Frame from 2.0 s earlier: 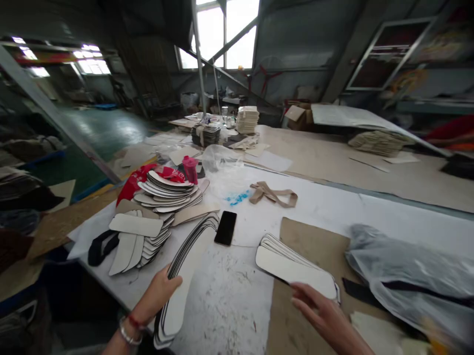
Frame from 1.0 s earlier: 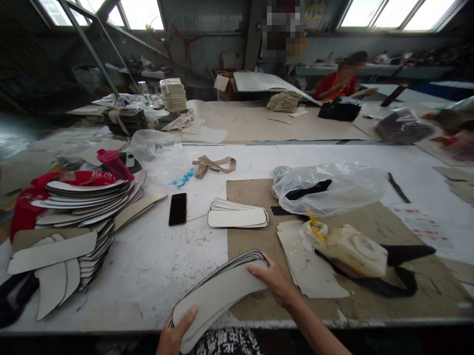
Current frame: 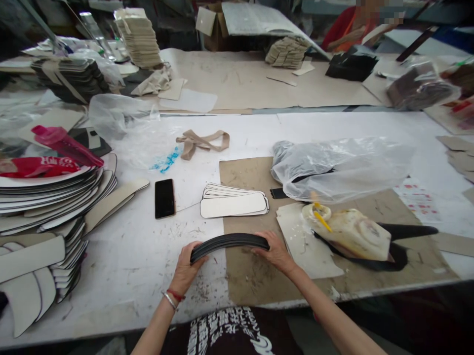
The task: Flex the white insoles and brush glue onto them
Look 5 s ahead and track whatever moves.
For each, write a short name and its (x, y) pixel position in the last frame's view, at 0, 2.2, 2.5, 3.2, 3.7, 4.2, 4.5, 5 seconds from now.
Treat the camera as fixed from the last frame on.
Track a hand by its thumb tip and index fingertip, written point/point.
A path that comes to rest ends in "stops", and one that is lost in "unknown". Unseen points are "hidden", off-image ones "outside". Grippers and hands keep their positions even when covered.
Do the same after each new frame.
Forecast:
stack of white insoles: (41, 279) (41, 279) (37, 286) (27, 301) (16, 308) (12, 323) outside (64, 311)
white insole: (28, 259) (28, 259) (10, 280) outside hidden hidden hidden hidden
left hand: (205, 257)/(201, 246) outside/(2, 326) unknown
right hand: (254, 250)/(255, 236) (34, 260)/(43, 247) (20, 270)/(30, 268) outside (25, 315)/(6, 300) (35, 278)/(13, 287) outside (77, 329)/(52, 324)

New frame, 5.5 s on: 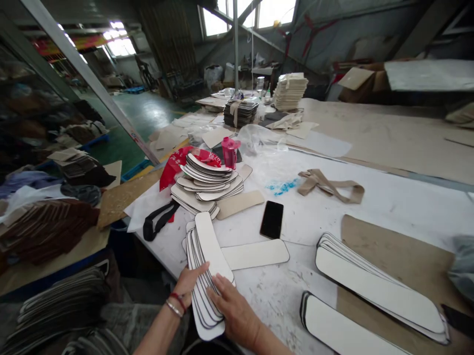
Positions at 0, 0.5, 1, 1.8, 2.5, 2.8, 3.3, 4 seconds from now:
stack of white insoles: (207, 274) (207, 267) (190, 264) (237, 278) outside outside outside outside
white insole: (253, 254) (260, 258) (245, 277) (247, 209) stops
left hand: (209, 263)/(208, 264) (201, 268)/(201, 266) (184, 268)/(190, 268) (243, 281)/(237, 258) outside outside outside/(289, 349) outside
right hand: (221, 318)/(209, 292) (241, 263)/(238, 246) (240, 262)/(242, 259) (250, 265)/(249, 249) outside outside outside outside

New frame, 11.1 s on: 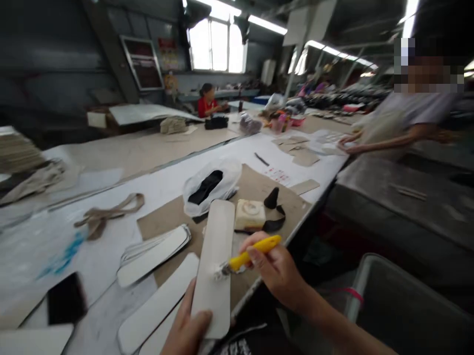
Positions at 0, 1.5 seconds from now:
white insole: (215, 266) (174, 343)
yellow glue brush: (248, 256) (225, 289)
left hand: (211, 319)/(200, 282) outside
right hand: (248, 251)/(242, 251) (211, 282)/(218, 287)

